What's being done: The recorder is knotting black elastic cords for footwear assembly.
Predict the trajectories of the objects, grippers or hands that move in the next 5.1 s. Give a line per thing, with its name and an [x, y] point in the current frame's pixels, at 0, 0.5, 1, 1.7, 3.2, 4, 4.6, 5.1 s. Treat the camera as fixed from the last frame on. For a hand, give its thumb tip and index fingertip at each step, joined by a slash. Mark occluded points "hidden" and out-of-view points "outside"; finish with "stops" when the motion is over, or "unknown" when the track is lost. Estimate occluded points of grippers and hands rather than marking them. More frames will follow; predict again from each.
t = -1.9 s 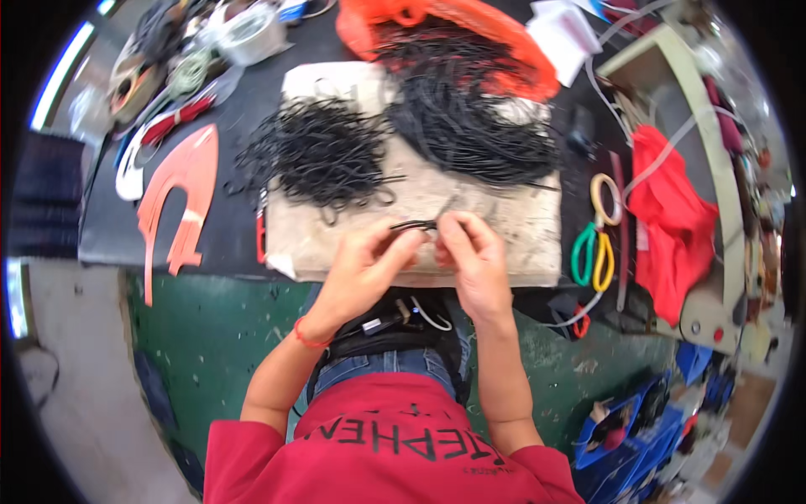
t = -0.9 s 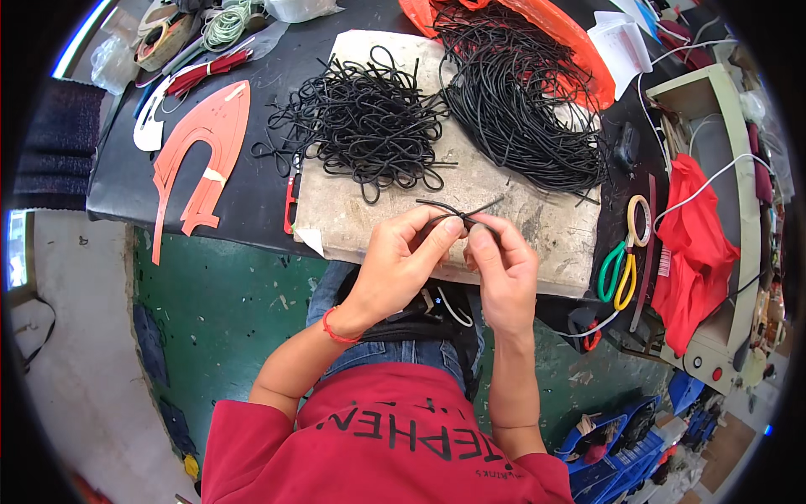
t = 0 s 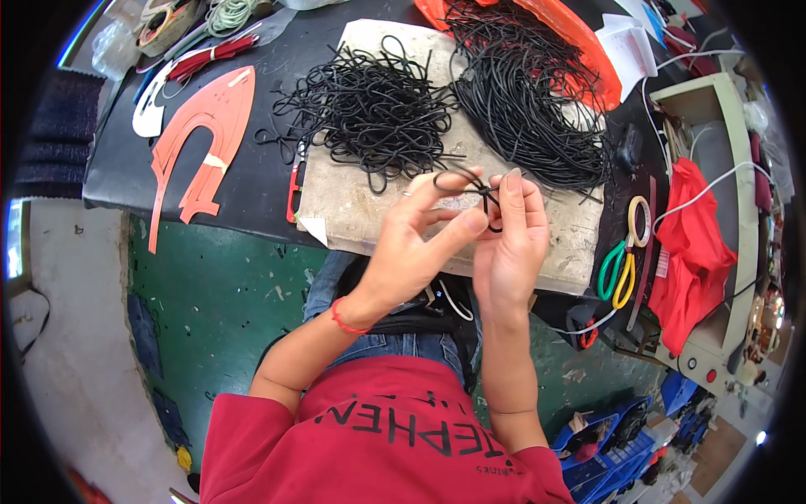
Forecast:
black elastic cord: [484, 192] [472, 218] [467, 222] hidden hidden hidden hidden hidden
black elastic cord: hidden hidden hidden hidden [454, 184] [483, 224] [467, 196] [465, 202]
left hand: [477, 209]/[474, 174] [472, 204]/[483, 221] [464, 212]/[476, 226] [435, 145]/[446, 106] [446, 201]/[456, 193] [458, 251]/[467, 236] [444, 206]/[453, 193] [452, 224]/[443, 177]
right hand: [517, 176]/[506, 187] [493, 179]/[483, 181] [495, 186]/[476, 199] [544, 162]/[548, 157] [471, 216]/[466, 197] [503, 200]/[503, 192] [463, 234]/[461, 220] [479, 196]/[495, 190]

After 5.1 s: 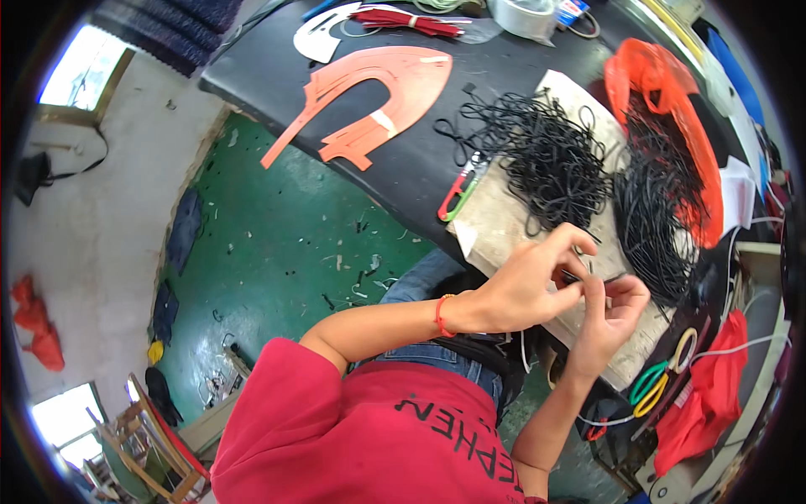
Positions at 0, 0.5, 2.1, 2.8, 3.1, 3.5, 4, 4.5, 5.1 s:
black elastic cord: [592, 275] [591, 297] [579, 293] [594, 273] [585, 289] [582, 297] [591, 281] [586, 297] [591, 295]
left hand: [578, 288]/[589, 248] [575, 302]/[588, 268] [567, 298]/[569, 288] [591, 278]/[599, 268] [589, 284]/[590, 292] [587, 296]/[583, 304] [583, 283]/[585, 281] [579, 305]/[584, 294] [579, 301]/[582, 295]
right hand: [603, 275]/[613, 275] [611, 277]/[602, 285] [595, 275]/[585, 283] [602, 281]/[596, 286] [608, 275]/[600, 271] [614, 275]/[592, 281] [603, 289]/[599, 285] [598, 283]/[598, 295] [608, 291]/[601, 292]

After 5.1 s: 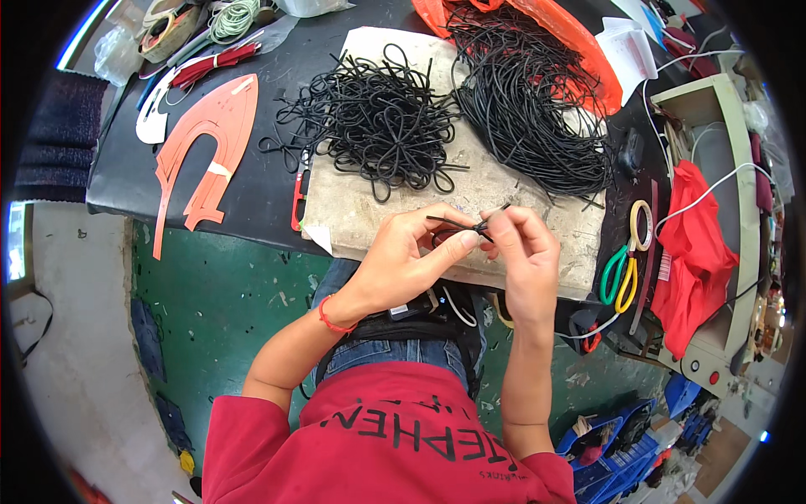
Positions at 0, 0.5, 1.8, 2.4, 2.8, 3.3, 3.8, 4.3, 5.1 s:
black elastic cord: [480, 228] [478, 232] [478, 231] [471, 214] [479, 197] [481, 202] hidden hidden hidden
black elastic cord: hidden hidden hidden hidden hidden hidden hidden [519, 225] [507, 191]
left hand: [468, 241]/[471, 232] [471, 241]/[473, 253] [468, 238]/[468, 235] [432, 174]/[462, 194] [458, 192]/[463, 185] [462, 199]/[463, 189] [411, 158]/[407, 119] [502, 227]/[505, 225] [475, 223]/[473, 227]
right hand: [496, 216]/[490, 220] [482, 227]/[489, 237] [491, 221]/[490, 228] [540, 209]/[486, 208] [492, 216]/[484, 213] [487, 225]/[482, 213] [541, 161]/[546, 149] [541, 250]/[558, 224] [557, 230]/[570, 222]

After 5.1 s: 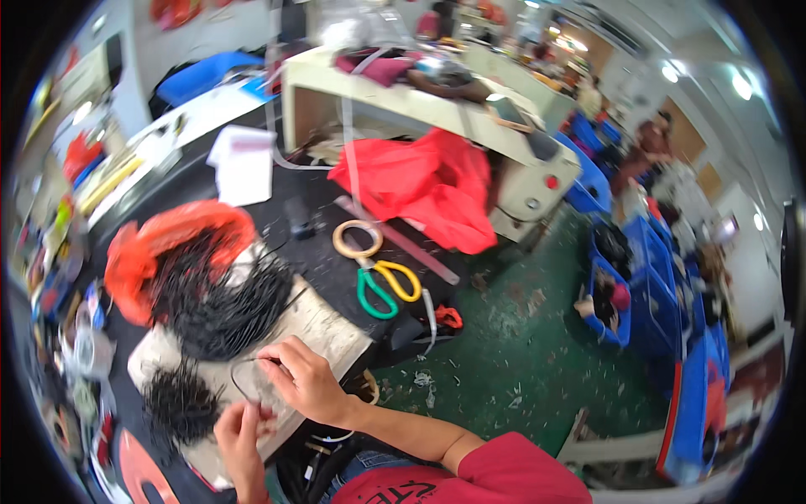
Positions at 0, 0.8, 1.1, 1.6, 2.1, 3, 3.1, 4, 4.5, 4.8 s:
black elastic cord: [236, 379] [246, 397] [246, 398] [256, 387] [259, 408] [246, 396] [248, 395] [271, 417] stops
left hand: [253, 404]/[260, 404] [231, 399]/[236, 394] [242, 404]/[247, 401] [253, 402]/[261, 396] [259, 416]/[254, 406] [244, 410]/[239, 405] [245, 411]/[238, 405] [271, 428]/[265, 416] [271, 429]/[264, 419] [268, 429]/[274, 423]
right hand: [272, 365]/[269, 356] [269, 396]/[254, 387] [260, 395]/[247, 389] [271, 387]/[261, 381] [264, 400]/[251, 400] [257, 395]/[264, 394] [256, 395]/[263, 391] [258, 384]/[268, 399] [264, 406]/[270, 410] [262, 399]/[268, 408]

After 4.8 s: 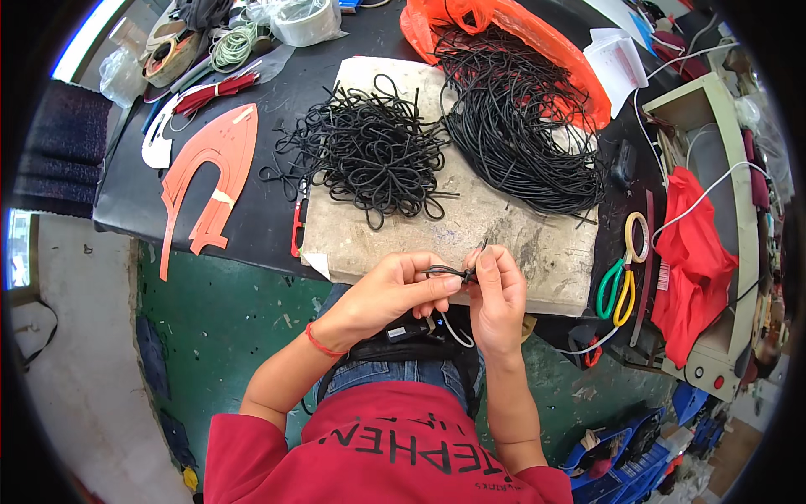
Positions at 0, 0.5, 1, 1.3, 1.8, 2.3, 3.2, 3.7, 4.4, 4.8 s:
black elastic cord: [465, 275] [465, 279] [471, 278] [468, 261] [455, 253] [456, 260] [452, 261] [449, 241] [474, 238] [466, 238]
left hand: [451, 285]/[455, 282] [458, 293]/[458, 283] [460, 292]/[463, 285] [462, 277]/[469, 272] [448, 258]/[452, 260] [450, 274]/[451, 268] [448, 250]/[455, 261] [447, 246]/[459, 246] [453, 230]/[461, 236] [442, 254]/[444, 239]
right hand: [484, 256]/[473, 268] [483, 257]/[478, 264] [486, 255]/[487, 278] [478, 247]/[478, 267] [465, 269]/[458, 257] [469, 235]/[469, 254] [476, 221]/[459, 238] [499, 210]/[472, 215] [478, 245]/[478, 230] [471, 241]/[473, 234]

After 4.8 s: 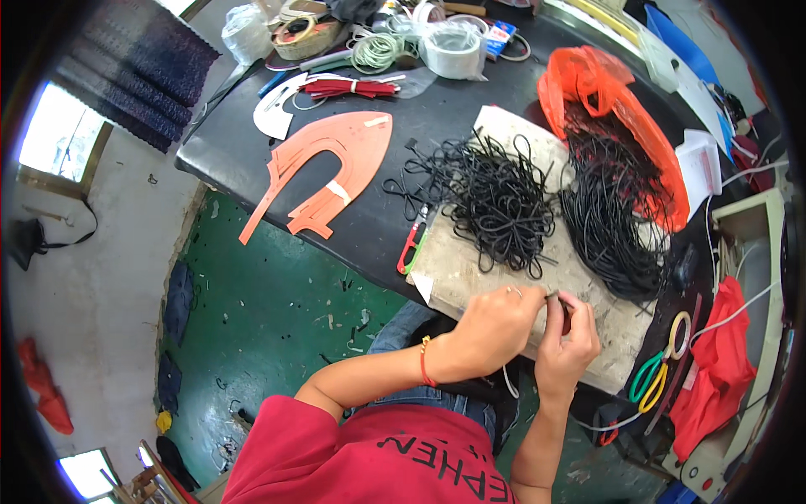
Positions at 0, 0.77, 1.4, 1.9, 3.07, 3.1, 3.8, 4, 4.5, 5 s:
black elastic cord: [553, 296] [534, 297] [530, 299] [531, 307] [532, 306] [532, 308] [492, 188] hidden hidden hidden
left hand: [531, 304]/[534, 292] [529, 289]/[529, 289] [515, 287]/[521, 284] [526, 307]/[531, 300] [517, 302]/[521, 295] [518, 302]/[521, 296] [499, 191]/[492, 176] [529, 231]/[540, 206] [562, 312]/[592, 303] [573, 332]/[578, 326]
right hand: [556, 300]/[559, 294] [556, 306]/[545, 299] [556, 310]/[548, 304] [544, 309]/[541, 309] [528, 310]/[537, 299] [527, 311]/[536, 299] [586, 252]/[594, 244] [595, 262]/[603, 260] [588, 249]/[597, 245] [596, 341]/[605, 327]

